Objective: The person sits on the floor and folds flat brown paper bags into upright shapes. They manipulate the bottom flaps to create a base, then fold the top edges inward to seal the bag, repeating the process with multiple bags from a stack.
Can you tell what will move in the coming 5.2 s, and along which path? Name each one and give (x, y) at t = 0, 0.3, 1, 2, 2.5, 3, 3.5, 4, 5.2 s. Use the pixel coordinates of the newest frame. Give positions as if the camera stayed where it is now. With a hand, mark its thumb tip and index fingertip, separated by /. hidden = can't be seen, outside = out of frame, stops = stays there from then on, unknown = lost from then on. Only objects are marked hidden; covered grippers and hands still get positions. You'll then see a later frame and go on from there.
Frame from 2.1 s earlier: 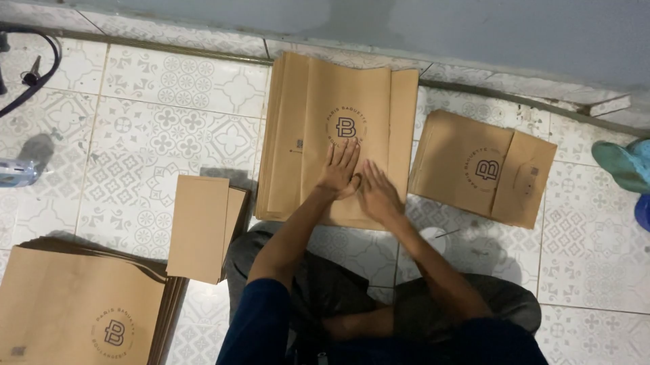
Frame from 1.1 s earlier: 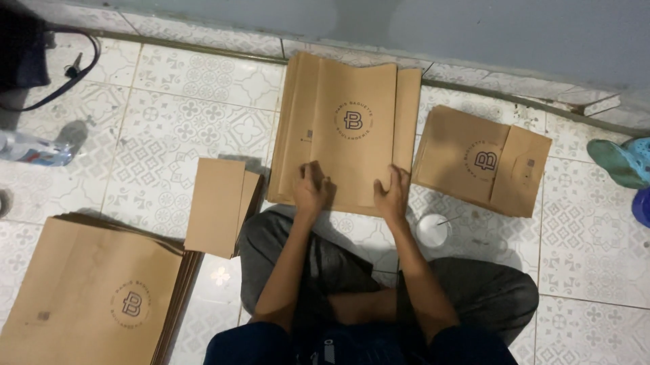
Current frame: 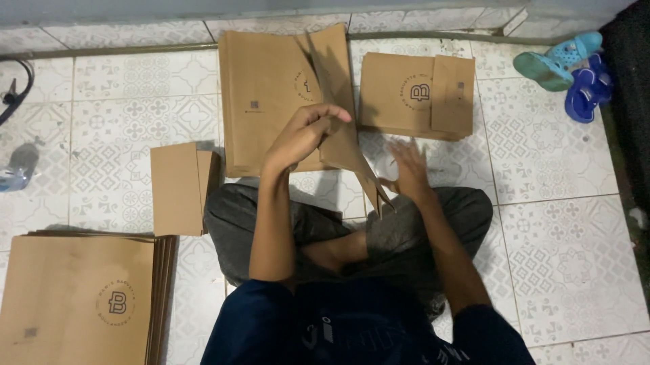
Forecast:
brown paper bag with logo: (340, 122) (352, 126) (409, 106) (442, 120) (434, 123) (415, 129) (428, 134) (415, 131) (403, 130)
left hand: (328, 128)/(350, 118) (340, 127)/(363, 115) (393, 104)/(387, 61) (426, 178)/(426, 133) (408, 219)/(428, 137) (370, 150)/(371, 150) (378, 199)/(368, 172) (379, 195)/(365, 180) (379, 204)/(391, 178)
right hand: (385, 179)/(387, 143) (382, 181)/(382, 155) (400, 159)/(401, 158) (410, 181)/(423, 180) (402, 218)/(468, 119) (453, 158)/(417, 125) (417, 217)/(425, 152) (411, 192)/(388, 181) (416, 197)/(421, 181)

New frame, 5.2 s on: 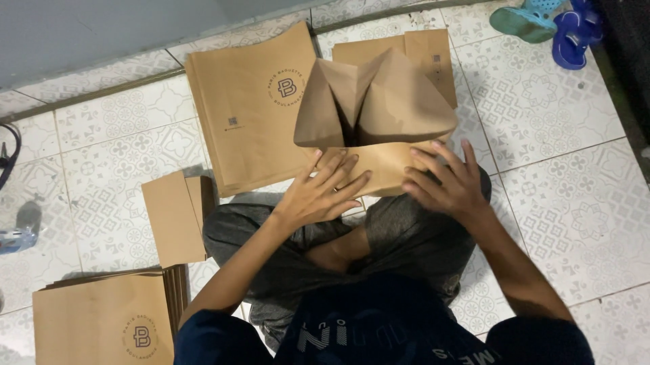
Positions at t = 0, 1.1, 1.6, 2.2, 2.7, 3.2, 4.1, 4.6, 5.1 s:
brown paper bag with logo: (374, 124) (359, 121) (370, 122) (366, 124) (366, 125) (378, 125) (373, 116) (371, 116) (389, 125)
left hand: (363, 204)/(370, 175) (360, 198)/(354, 192) (370, 190)/(368, 195) (391, 191)/(393, 193) (388, 197)/(391, 197) (366, 193)/(363, 189) (365, 193)/(369, 192) (370, 204)/(364, 201) (358, 163)/(355, 139)
right hand: (400, 188)/(403, 171) (392, 191)/(388, 180) (391, 194)/(389, 179) (410, 183)/(404, 176) (401, 186)/(396, 180) (392, 196)/(391, 186) (377, 188)/(376, 187) (405, 183)/(401, 181) (396, 187)/(399, 172)

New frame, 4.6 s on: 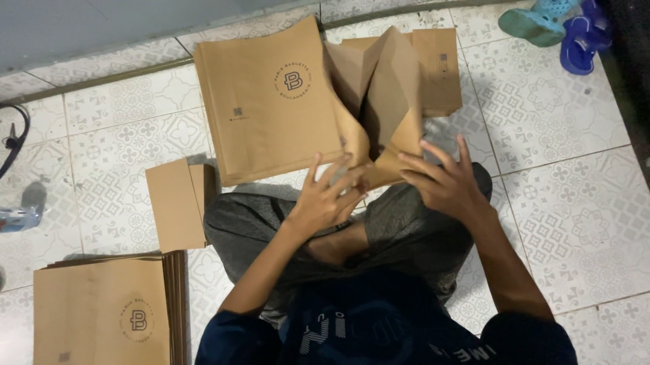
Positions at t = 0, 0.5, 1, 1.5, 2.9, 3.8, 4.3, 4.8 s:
brown paper bag with logo: (376, 106) (393, 115) (384, 116) (388, 114) (393, 127) (373, 113) stops
left hand: (370, 194)/(365, 191) (360, 151)/(358, 128) (364, 173)/(362, 165) (356, 160)/(353, 164) (331, 135)/(325, 90) (394, 178)/(395, 175) (383, 184)/(378, 186) (374, 191)/(371, 188)
right hand: (406, 176)/(402, 174) (397, 179)/(401, 164) (355, 175)/(360, 163) (357, 170)/(356, 161) (412, 168)/(412, 162) (392, 164)/(399, 166) (409, 169)/(422, 168) (381, 178)/(385, 177)

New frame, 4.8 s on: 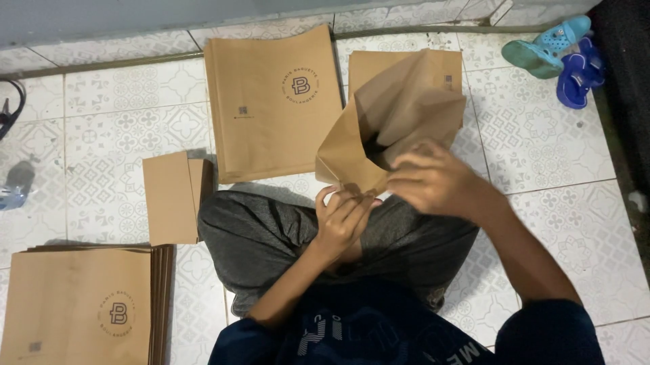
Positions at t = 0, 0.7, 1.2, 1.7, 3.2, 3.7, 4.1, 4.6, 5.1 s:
brown paper bag with logo: (386, 124) (378, 150) (418, 154) (457, 147) (390, 164) (398, 143) (408, 137) (409, 134) (410, 129)
left hand: (377, 201)/(374, 198) (324, 146)/(340, 146) (420, 116)/(427, 80) (429, 180)/(434, 141) (348, 202)/(327, 186) (362, 171)/(351, 163) (372, 204)/(378, 164) (382, 193)/(385, 170) (378, 181)/(381, 163)
right hand: (387, 190)/(390, 189) (468, 173)/(469, 144) (494, 188)/(501, 191) (549, 164)/(559, 181) (378, 236)/(399, 232) (430, 176)/(431, 146) (417, 172)/(419, 158) (398, 195)/(400, 175) (405, 184)/(409, 167)

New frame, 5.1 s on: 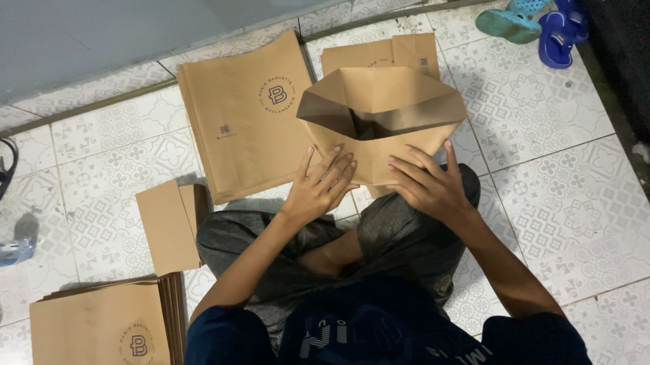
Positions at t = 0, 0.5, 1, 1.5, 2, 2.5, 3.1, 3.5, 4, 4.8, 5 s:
left hand: (359, 183)/(358, 166) (378, 185)/(377, 177) (377, 184)/(378, 183) (379, 185)/(377, 188) (375, 184)/(375, 191) (367, 182)/(365, 173) (360, 179)/(355, 174) (358, 179)/(355, 176) (365, 185)/(362, 183) (350, 202)/(358, 197) (353, 205)/(355, 204)
right hand: (387, 182)/(387, 165) (385, 185)/(383, 169) (397, 179)/(393, 168) (390, 185)/(389, 170) (391, 180)/(393, 175) (406, 179)/(404, 178) (400, 180)/(397, 176) (400, 181)/(395, 179) (364, 186)/(362, 183) (388, 187)/(381, 184) (408, 189)/(397, 182)

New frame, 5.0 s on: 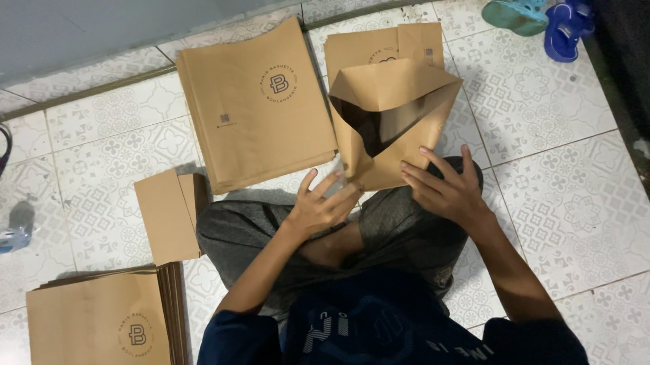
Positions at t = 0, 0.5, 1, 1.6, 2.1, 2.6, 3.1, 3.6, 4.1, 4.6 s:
brown paper bag with logo: (391, 122) (382, 128) (382, 142) (387, 133) (383, 128) (367, 122) (353, 119) (347, 116) stops
left hand: (356, 196)/(358, 194) (326, 146)/(325, 136) (335, 189)/(334, 183) (335, 162)/(340, 164) (330, 157)/(333, 157) (285, 132)/(301, 115) (381, 179)/(377, 174) (376, 176)/(365, 184) stops
right hand: (412, 180)/(401, 172) (398, 183)/(387, 173) (331, 192)/(334, 183) (337, 180)/(335, 169) (354, 197)/(350, 182) (398, 173)/(395, 165) (385, 172)/(383, 167) (383, 166)/(371, 167) (398, 138)/(387, 141) (404, 140)/(400, 132)

